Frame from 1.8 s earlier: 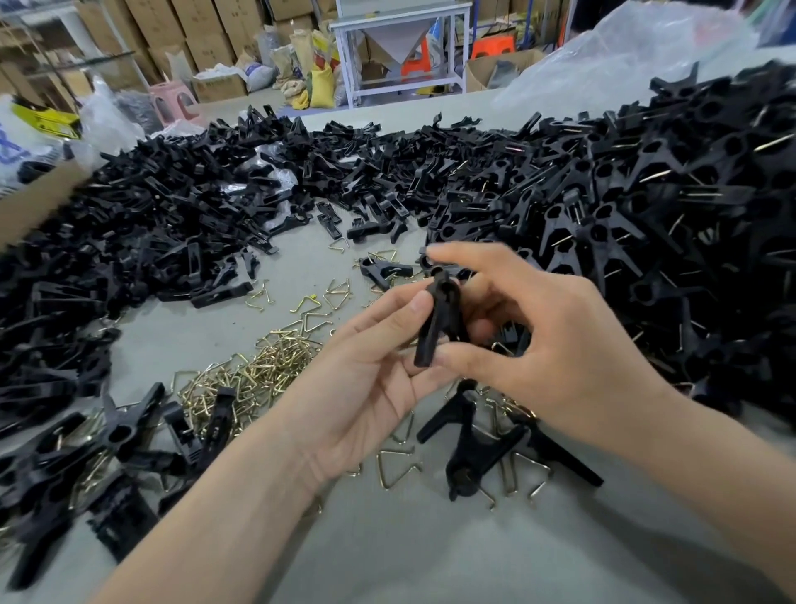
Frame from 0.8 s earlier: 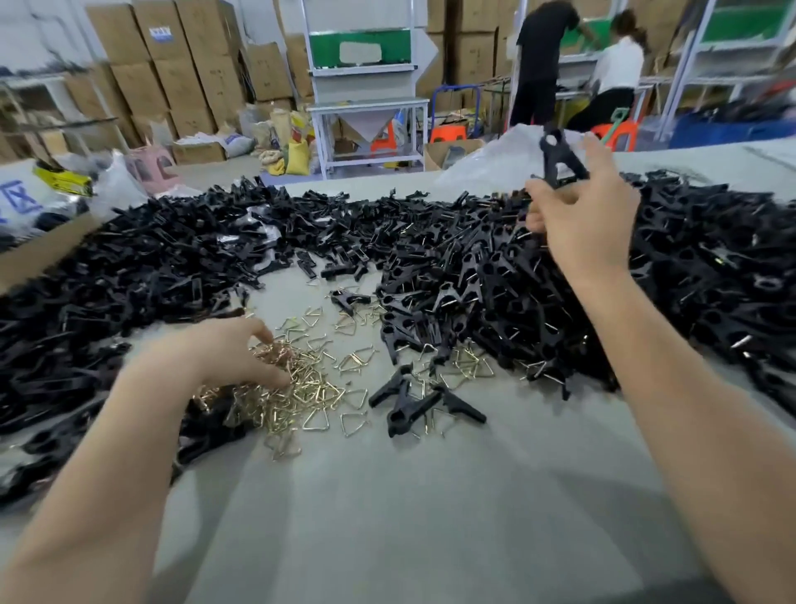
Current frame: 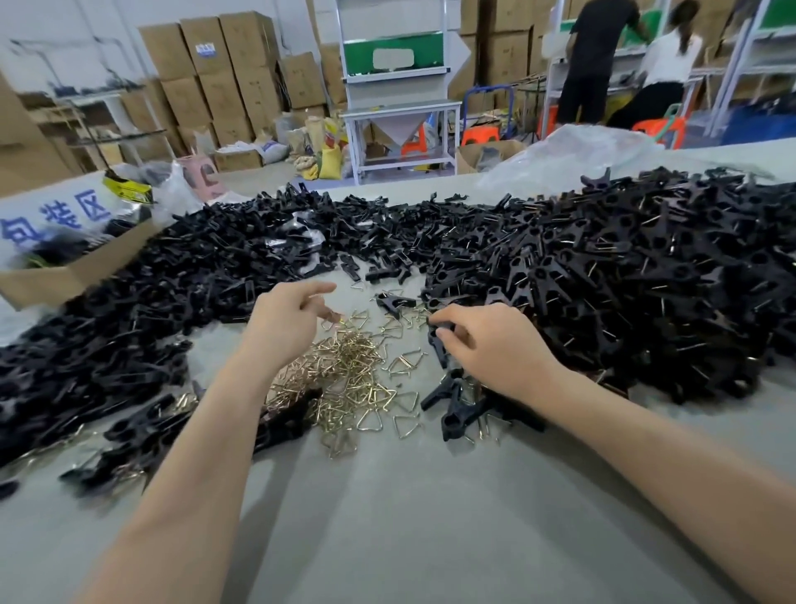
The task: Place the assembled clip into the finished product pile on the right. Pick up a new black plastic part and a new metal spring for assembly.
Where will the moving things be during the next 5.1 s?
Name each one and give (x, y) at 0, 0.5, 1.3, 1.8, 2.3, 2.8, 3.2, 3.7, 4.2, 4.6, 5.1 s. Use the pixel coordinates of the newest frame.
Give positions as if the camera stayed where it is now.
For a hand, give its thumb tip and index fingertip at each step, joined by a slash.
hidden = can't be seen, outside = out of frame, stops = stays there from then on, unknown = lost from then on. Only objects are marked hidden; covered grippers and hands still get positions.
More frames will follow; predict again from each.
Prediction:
black plastic spring clip: (440, 341) (438, 340) (291, 387) (294, 377) (441, 308) (438, 308) (437, 310) (425, 301) (409, 317) (405, 319) (405, 305)
brass wire spring: hidden (315, 327) (296, 328) (330, 313) (388, 326) (400, 326) (404, 335) hidden hidden hidden hidden
left hand: (317, 293)/(335, 279) (309, 308)/(322, 306) (285, 310)/(303, 311) (320, 310)/(330, 303) (377, 322)/(394, 321) (393, 326)/(403, 314) (396, 338)/(400, 328) (399, 319)/(407, 291) (373, 321)/(397, 322) (404, 296)/(404, 319) (393, 292)/(400, 306)
right hand: (437, 323)/(426, 314) (444, 321)/(430, 316) (296, 384)/(276, 379) (307, 383)/(311, 381) (443, 288)/(436, 299) (439, 293)/(430, 304) (440, 297)/(432, 308) (438, 293)/(423, 305) (421, 306)/(417, 327) (411, 315)/(416, 329) (432, 305)/(433, 302)

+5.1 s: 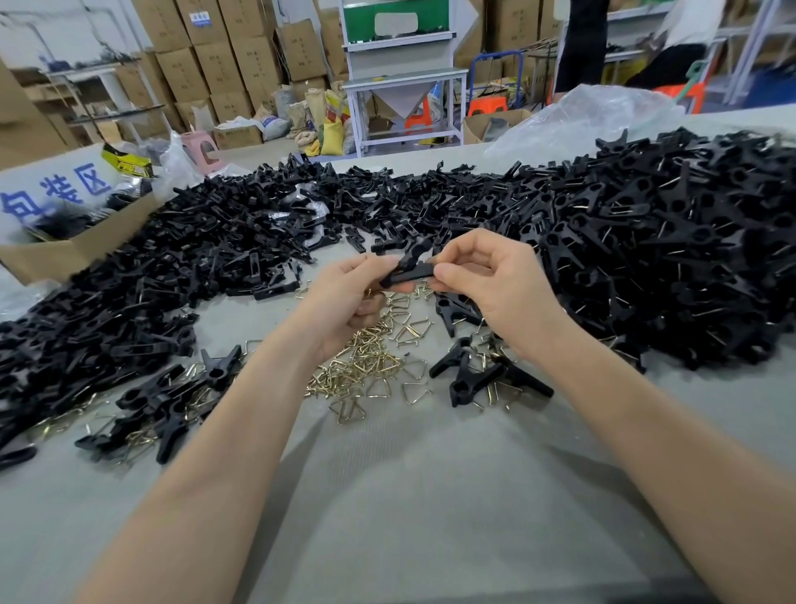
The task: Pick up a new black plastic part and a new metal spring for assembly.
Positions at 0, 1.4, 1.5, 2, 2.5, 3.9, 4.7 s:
black plastic spring clip: (409, 271) (435, 283) (434, 283) (437, 293) (445, 291) (436, 257) (439, 267)
left hand: (397, 259)/(404, 273) (422, 279)/(435, 289) (422, 280)/(433, 290) (437, 293)/(439, 302) (435, 273)/(443, 283) (434, 267)/(436, 245) (450, 277)/(440, 261)
right hand: (437, 271)/(438, 267) (441, 271)/(430, 253) (439, 273)/(432, 257) (436, 273)/(425, 273) (451, 237)/(406, 267) (461, 249)/(466, 254) (456, 263)/(455, 263)

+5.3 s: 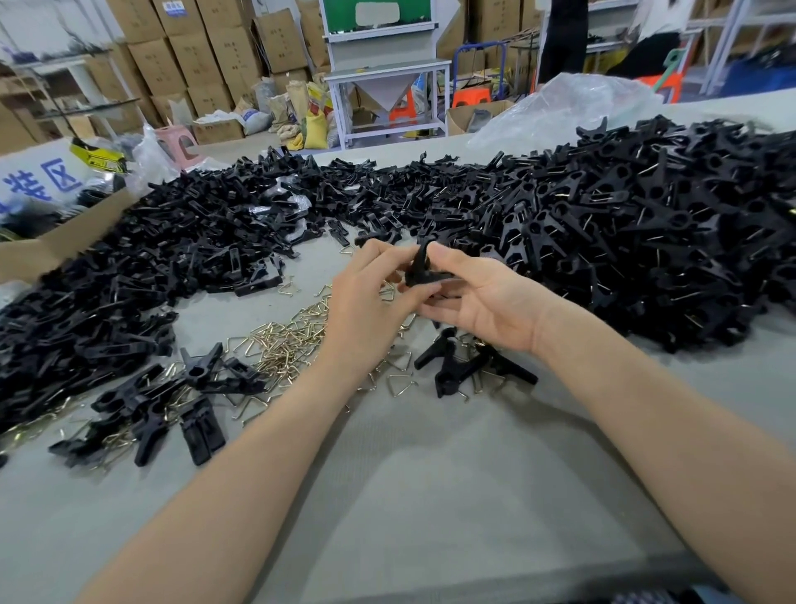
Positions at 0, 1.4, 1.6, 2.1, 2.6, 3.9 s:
black plastic spring clip: (423, 268) (428, 285) (430, 290) (433, 266) (422, 274) (449, 253)
brass wire spring: hidden hidden hidden (440, 254) (431, 260) (462, 239)
left hand: (434, 281)/(426, 252) (450, 301)/(426, 275) (444, 302)/(430, 272) (440, 278)/(426, 272) (441, 282)/(427, 257) (436, 270)/(432, 244)
right hand: (425, 254)/(405, 268) (411, 290)/(412, 304) (412, 276)/(405, 290) (442, 249)/(414, 260) (427, 257)/(411, 262) (461, 223)/(396, 260)

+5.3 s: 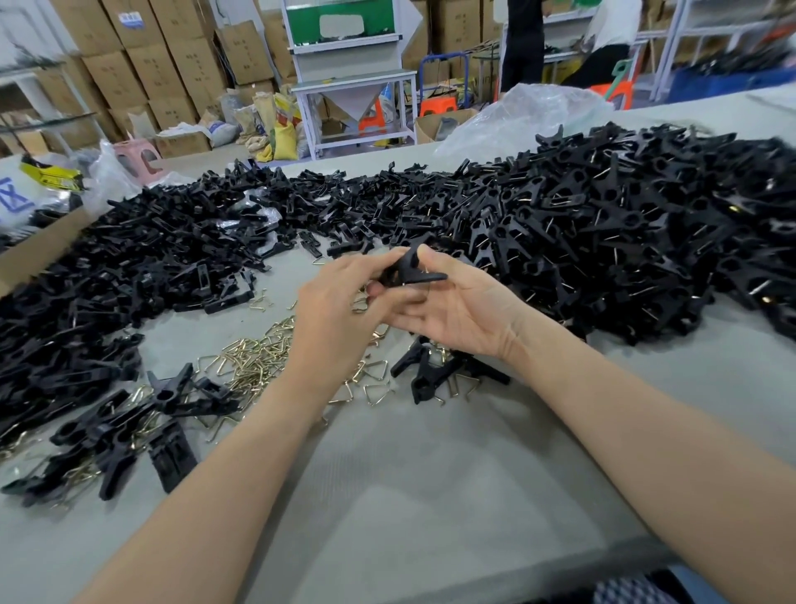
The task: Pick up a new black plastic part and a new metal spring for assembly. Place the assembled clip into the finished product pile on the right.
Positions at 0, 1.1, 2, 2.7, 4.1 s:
black plastic spring clip: hidden hidden (266, 253) (312, 297) (376, 297)
left hand: (409, 288)/(398, 249) (236, 295)/(207, 270) (263, 260)/(272, 256) (305, 278)/(317, 272) (363, 296)/(366, 271)
right hand: (412, 250)/(372, 270) (353, 335)/(358, 305) (341, 353)/(305, 328) (369, 308)/(372, 305) (377, 279)/(367, 278)

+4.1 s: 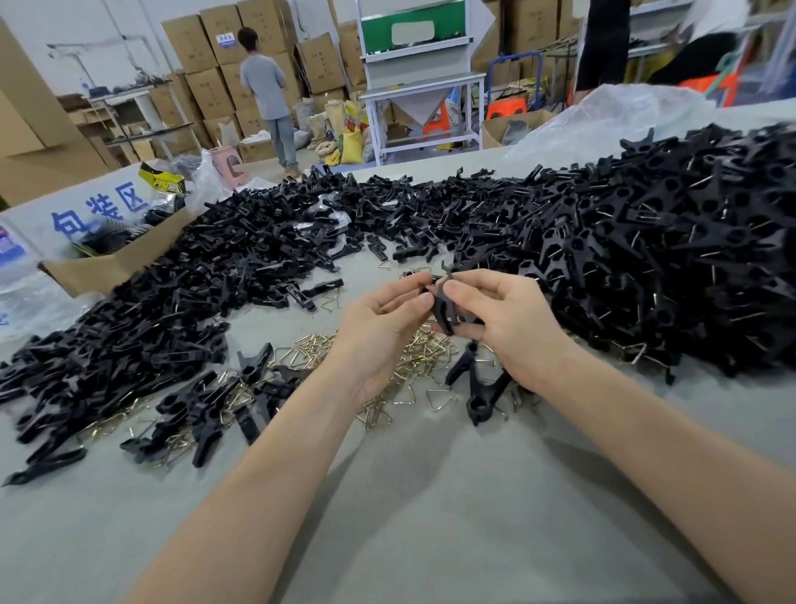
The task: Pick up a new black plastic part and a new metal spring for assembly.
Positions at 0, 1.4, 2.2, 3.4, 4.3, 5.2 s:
brass wire spring: hidden hidden (474, 277) hidden hidden (446, 292)
left hand: (429, 303)/(433, 278) (435, 304)/(457, 286) (443, 312)/(426, 289) (448, 314)/(434, 294) (461, 313)/(445, 298) (455, 310)/(450, 282)
right hand: (445, 287)/(435, 285) (449, 298)/(431, 296) (463, 290)/(473, 274) (457, 281)/(447, 295) (454, 285)/(422, 294) (443, 279)/(418, 302)

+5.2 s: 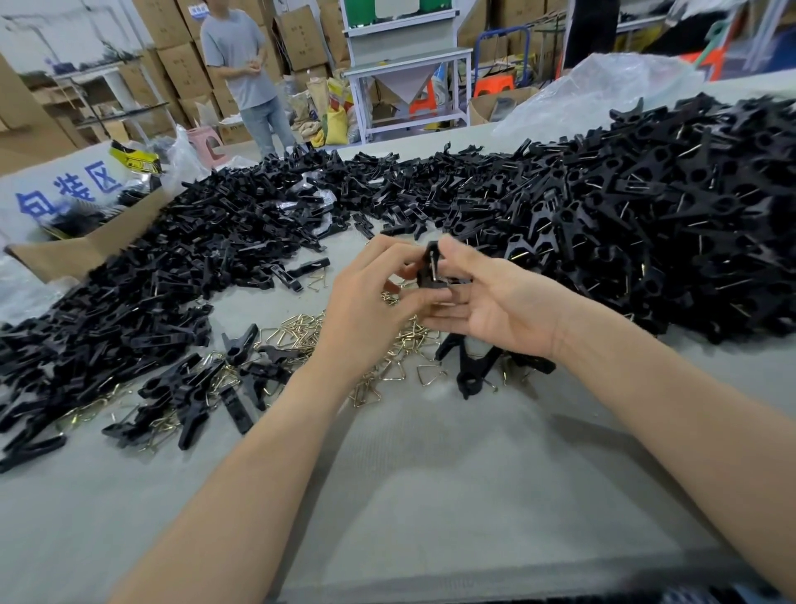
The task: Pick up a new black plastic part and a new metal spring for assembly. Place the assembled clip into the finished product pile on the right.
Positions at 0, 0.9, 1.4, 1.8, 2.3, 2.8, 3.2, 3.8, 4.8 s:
black plastic spring clip: (430, 266) (524, 205) hidden hidden hidden hidden hidden hidden hidden
black plastic clip half: hidden (314, 266) (314, 273) (301, 269) (296, 278) (424, 255) (440, 251) (446, 256) (451, 258)
black plastic clip half: hidden hidden hidden hidden hidden (396, 297) (401, 285) (417, 249) (436, 251)
left hand: (444, 284)/(438, 255) (321, 290)/(300, 263) (306, 285)/(309, 278) (290, 282)/(297, 277) (291, 285)/(301, 275) (417, 234)/(412, 236) (409, 271)/(424, 244) (417, 253)/(413, 230) (441, 265)/(424, 248)
right hand: (430, 251)/(406, 276) (541, 190)/(576, 144) (495, 234)/(498, 195) (469, 251)/(462, 221) (469, 251)/(464, 224) (420, 286)/(425, 240) (431, 262)/(434, 260) (448, 263)/(447, 263) (451, 256)/(447, 240)

